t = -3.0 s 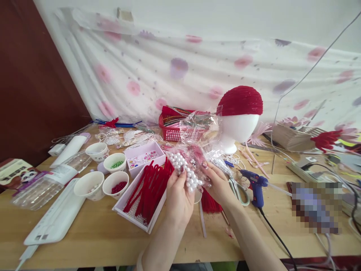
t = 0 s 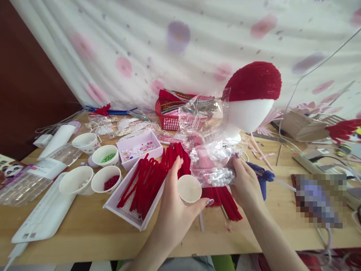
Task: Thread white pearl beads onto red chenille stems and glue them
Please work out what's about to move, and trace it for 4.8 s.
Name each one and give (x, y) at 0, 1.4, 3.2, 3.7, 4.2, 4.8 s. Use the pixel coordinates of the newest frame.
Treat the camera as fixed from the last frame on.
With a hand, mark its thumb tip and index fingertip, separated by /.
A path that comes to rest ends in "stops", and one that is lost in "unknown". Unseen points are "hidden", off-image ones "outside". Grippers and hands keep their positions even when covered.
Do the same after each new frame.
small clear bag of white pearls: (213, 166) (195, 172) hidden hidden (195, 191) (194, 175)
white paper cup: (190, 190) (198, 195) stops
left hand: (206, 196)/(181, 159) (186, 176)/(179, 178) unknown
right hand: (232, 155)/(225, 165) (223, 149)/(214, 150) unknown

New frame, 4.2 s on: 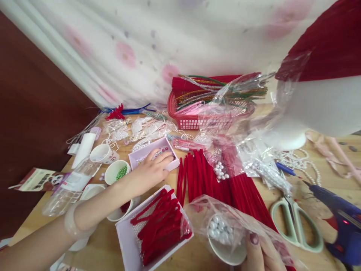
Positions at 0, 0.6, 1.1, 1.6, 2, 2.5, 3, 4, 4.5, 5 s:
small clear bag of white pearls: (223, 224) (221, 214) (222, 223) (223, 224) (220, 213) (227, 216) (230, 213) (228, 217) (232, 223) (236, 226)
single white pearl bead: hidden hidden hidden hidden (188, 138) (217, 251) hidden hidden hidden hidden
left hand: (165, 172)/(166, 179) (217, 259)/(211, 257) (191, 156)/(192, 159) (191, 155)/(193, 156) (189, 142)/(192, 137) (211, 253)/(216, 237) (212, 243)/(216, 242) (214, 224)/(224, 223) (216, 225)/(222, 224) (215, 227)/(222, 235)
right hand: (244, 233)/(235, 222) (245, 223)/(229, 213) (241, 235)/(227, 219) (244, 231)/(229, 220) (247, 221)/(231, 218) (249, 214)/(238, 211) (262, 219)/(243, 210) (248, 219)/(239, 208) (252, 219)/(239, 213) (267, 220)/(244, 208)

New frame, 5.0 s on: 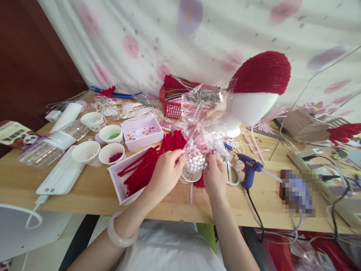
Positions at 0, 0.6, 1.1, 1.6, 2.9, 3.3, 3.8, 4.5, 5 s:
small clear bag of white pearls: (197, 157) (203, 153) (203, 157) stops
left hand: (186, 156)/(189, 162) (185, 168)/(192, 164) (192, 170)/(198, 167) (193, 169)/(199, 166) (185, 171)/(192, 168) (188, 170)/(191, 167) (188, 169)/(191, 168) (187, 169)/(192, 166) (189, 166)/(194, 165)
right hand: (212, 150)/(202, 151) (212, 148)/(208, 147) (206, 155)/(208, 153) (204, 157)/(206, 154) (205, 154)/(207, 154) (204, 154)/(206, 153) stops

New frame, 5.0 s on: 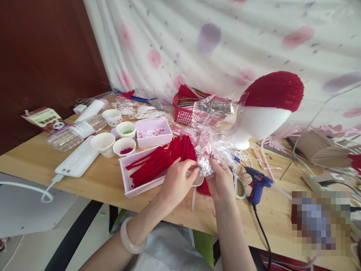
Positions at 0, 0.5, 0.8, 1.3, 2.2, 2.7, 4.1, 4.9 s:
small clear bag of white pearls: (208, 160) (209, 157) (208, 157) (208, 159) (206, 165) (198, 167) stops
left hand: (196, 169)/(200, 168) (193, 164)/(197, 168) (192, 163)/(196, 168) (192, 164)/(196, 165) (195, 177)/(196, 169) (189, 176)/(191, 168) (193, 170)/(191, 170) (198, 170)/(189, 165)
right hand: (209, 157)/(212, 156) (198, 164)/(207, 152) (200, 161)/(204, 155) (203, 161)/(206, 153) (218, 160)/(207, 162) (212, 157)/(204, 161) (207, 172)/(206, 168) (201, 179)/(201, 175)

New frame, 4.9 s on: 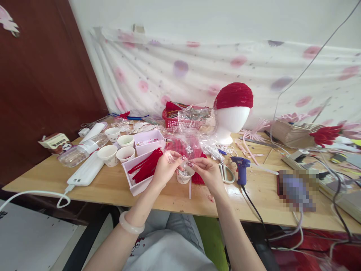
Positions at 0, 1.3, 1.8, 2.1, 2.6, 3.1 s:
small clear bag of white pearls: (186, 158) outside outside outside hidden hidden
large clear bag with a few pearls: (195, 125) (195, 125) (195, 125) (195, 125) (201, 128) (187, 125)
left hand: (186, 157)/(179, 157) (182, 178)/(194, 180) (183, 178)/(192, 181) unknown
right hand: (189, 164)/(190, 163) outside unknown

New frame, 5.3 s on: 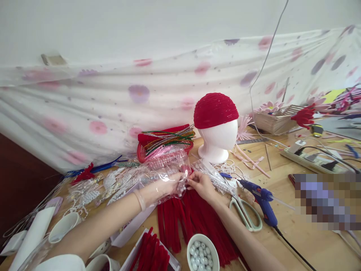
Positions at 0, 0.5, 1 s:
right hand: (184, 178)/(185, 181) (185, 177)/(188, 181) (193, 177)/(194, 184)

